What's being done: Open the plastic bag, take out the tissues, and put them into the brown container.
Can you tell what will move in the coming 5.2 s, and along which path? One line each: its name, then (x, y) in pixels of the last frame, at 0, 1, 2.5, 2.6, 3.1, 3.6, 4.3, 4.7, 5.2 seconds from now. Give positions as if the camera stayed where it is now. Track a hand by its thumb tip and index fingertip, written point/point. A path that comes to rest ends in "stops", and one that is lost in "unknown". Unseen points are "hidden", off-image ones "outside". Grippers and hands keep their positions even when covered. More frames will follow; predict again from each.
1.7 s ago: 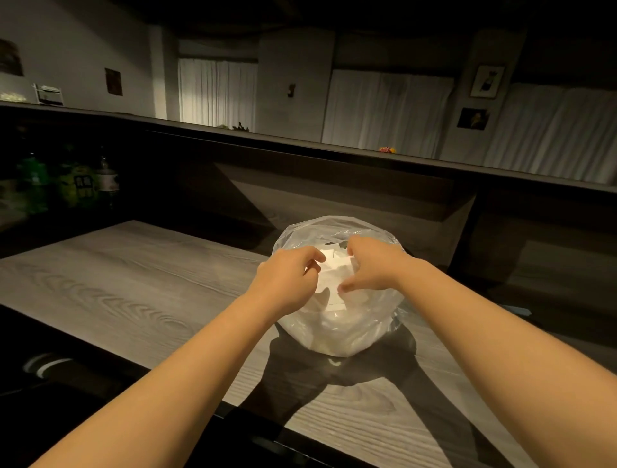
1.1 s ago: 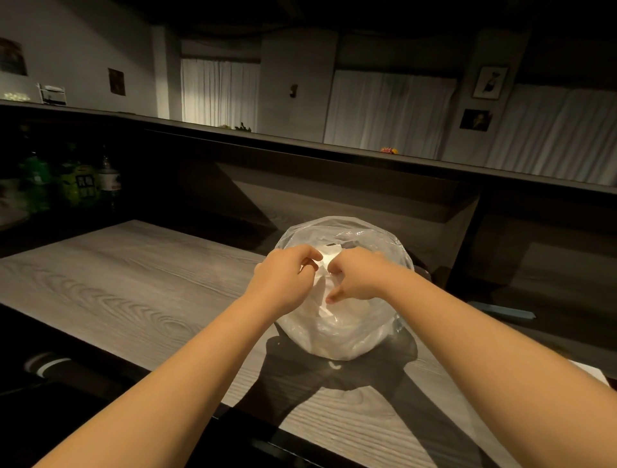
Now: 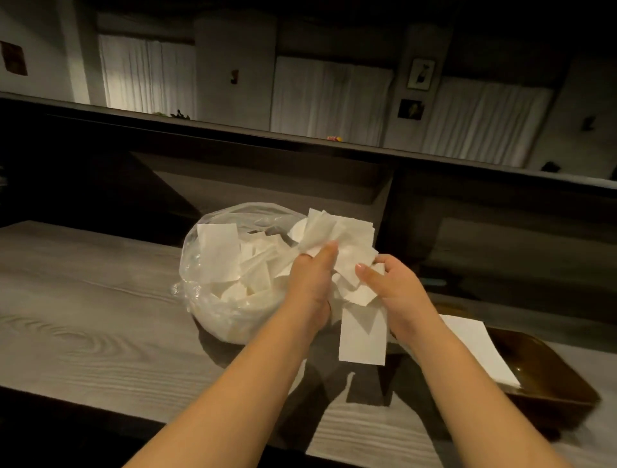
first bunch of white tissues: (345, 262) (368, 323) (361, 327) (361, 327) (354, 330) (351, 331) (352, 321) (359, 336) (363, 328)
left hand: (338, 242)/(340, 243) (357, 301)/(370, 300) (346, 291)/(355, 302) (354, 304)/(357, 305) (343, 306)/(350, 309) (334, 309)/(343, 307) (334, 306)/(338, 307) (348, 308)/(355, 316) (355, 330)/(362, 310)
right hand: (352, 259)/(357, 254) (375, 312)/(380, 299) (382, 312)/(384, 309) (380, 308)/(378, 309) (385, 309)/(383, 310) (375, 316)/(380, 313) (388, 317)/(383, 314) (375, 323)/(375, 307) (374, 303)/(383, 303)

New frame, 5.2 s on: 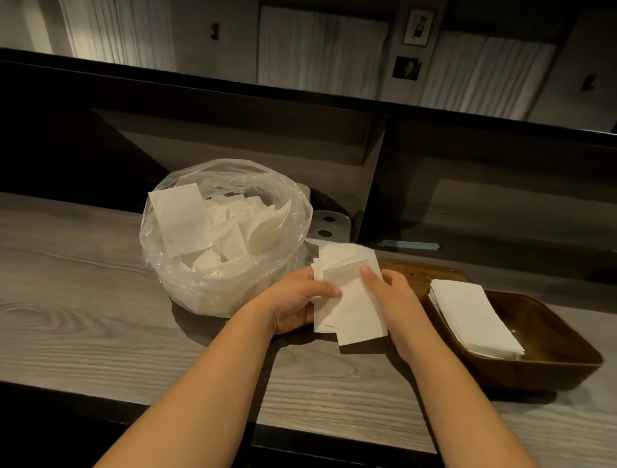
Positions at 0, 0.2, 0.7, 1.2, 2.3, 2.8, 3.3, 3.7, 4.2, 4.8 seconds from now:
first bunch of white tissues: (348, 293) (351, 294) (355, 280) (351, 273) (337, 299) (349, 281) (349, 283) (350, 288) (350, 283) (349, 283)
left hand: (340, 296)/(348, 274) (343, 297)/(350, 274) (350, 281)/(352, 271) (348, 288)/(347, 286) (318, 250)/(345, 274) (339, 285)/(334, 266) (345, 303)/(334, 230) (344, 294)/(342, 240) (336, 290)/(332, 236) (332, 293)/(338, 239)
right hand: (360, 267)/(371, 267) (371, 262)/(368, 260) (378, 250)/(371, 255) (398, 220)/(389, 227) (347, 267)/(344, 269) (368, 266)/(383, 248) (356, 289)/(370, 255) (355, 293)/(365, 255) (355, 289)/(372, 255) (345, 291)/(357, 264)

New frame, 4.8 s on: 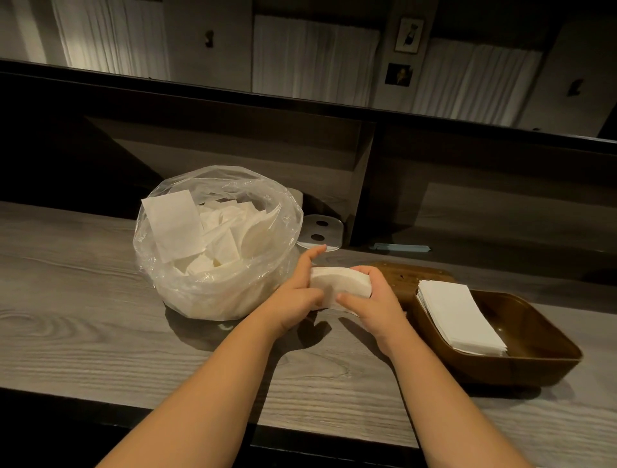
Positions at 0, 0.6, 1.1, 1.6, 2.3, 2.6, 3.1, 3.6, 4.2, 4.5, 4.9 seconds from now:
first bunch of white tissues: (339, 286) (342, 288) (377, 270) (482, 286) (465, 311) (457, 307) (451, 299) stops
second bunch of white tissues: (174, 226) (174, 226) (174, 226) (174, 226) (174, 226) (174, 226) (174, 226) (183, 224) (178, 215) (172, 189) (158, 194)
left hand: (324, 297)/(329, 244) (331, 290)/(327, 244) (365, 271)/(368, 261) (431, 280)/(426, 271) (455, 287)/(419, 269) (449, 289)/(413, 267) (422, 245)/(409, 218) (161, 201)/(155, 178) (158, 199)/(151, 201) (137, 189)/(147, 185) (148, 187)/(137, 181)
right hand: (336, 294)/(349, 267) (344, 292)/(357, 262) (370, 253)/(370, 207) (471, 270)/(472, 271) (458, 270)/(454, 283) (443, 266)/(441, 280) (418, 228)/(409, 244) (236, 197)/(228, 207) (247, 251)/(218, 210) (237, 237)/(223, 228) (247, 220)/(245, 220)

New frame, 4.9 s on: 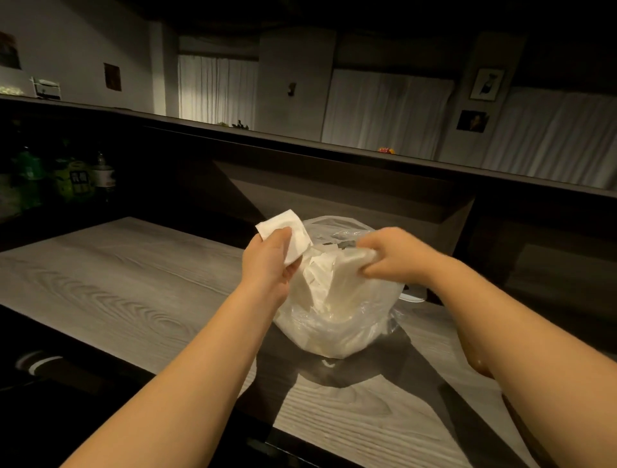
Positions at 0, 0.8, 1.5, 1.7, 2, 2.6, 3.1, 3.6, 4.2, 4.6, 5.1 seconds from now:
second bunch of white tissues: (288, 236) (399, 287) (376, 280) (365, 285) (346, 268) (316, 248) (326, 255) (327, 255) (304, 242) (301, 244) (292, 230)
left hand: (289, 232)/(282, 227) (395, 265)/(404, 276) (361, 247)/(378, 270) (355, 263)/(364, 268) (339, 255)/(355, 259) (315, 253)/(314, 240) (321, 252)/(325, 234) (321, 252)/(324, 234) (304, 253)/(309, 235) (300, 254)/(305, 234) (292, 239)/(293, 220)
right hand: (362, 268)/(362, 268) (407, 278)/(405, 263) (382, 260)/(387, 240) (381, 244)/(385, 224) (352, 280)/(355, 283) (362, 252)/(357, 252) (369, 308)/(374, 312) (369, 315)/(339, 315) (356, 295)/(354, 291) (328, 309)/(336, 310) (411, 222)/(409, 209)

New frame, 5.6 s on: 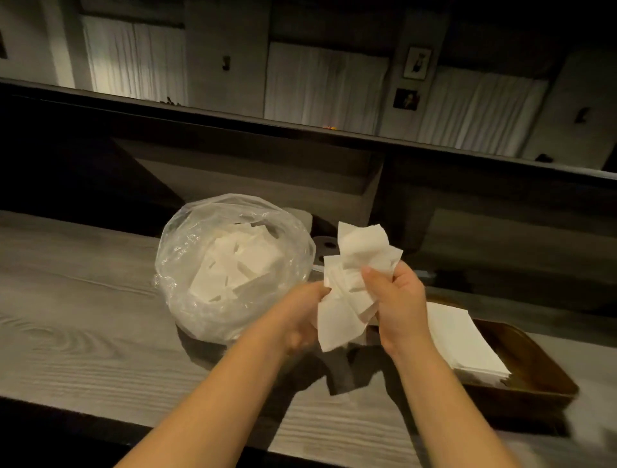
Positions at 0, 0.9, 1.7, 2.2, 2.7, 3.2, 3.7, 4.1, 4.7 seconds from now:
second bunch of white tissues: (353, 286) (357, 316) (328, 319) (322, 315) (334, 315) (334, 330) (339, 310) (344, 318) (343, 320)
left hand: (346, 290)/(352, 291) (326, 345)/(335, 331) (318, 311)/(330, 313) (312, 316)/(323, 300) (317, 317)/(327, 303) (333, 313)/(336, 312) (322, 308)/(327, 293) (331, 294)/(341, 297) (325, 295)/(335, 298)
right hand: (364, 262)/(371, 250) (404, 267)/(419, 262) (343, 330)/(337, 321) (351, 329)/(328, 330) (379, 310)/(356, 299) (369, 320)/(352, 305) (369, 295)/(364, 286) (360, 298)/(358, 300) (372, 283)/(369, 287)

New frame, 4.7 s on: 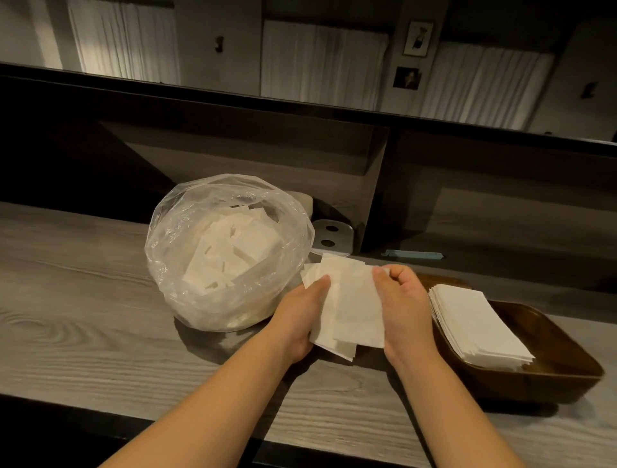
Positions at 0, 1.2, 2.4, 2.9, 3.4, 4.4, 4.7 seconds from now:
left hand: (327, 278)/(337, 282) (344, 277)/(356, 285) (325, 297)/(325, 244) (320, 295)/(328, 250) (324, 294)/(328, 254) (303, 297)/(317, 270) (312, 292)/(322, 271)
right hand: (376, 265)/(373, 269) (351, 270)/(363, 253) (350, 305)/(371, 261) (356, 294)/(367, 276) (358, 298)/(371, 269) (358, 311)/(366, 316) (358, 298)/(366, 306)

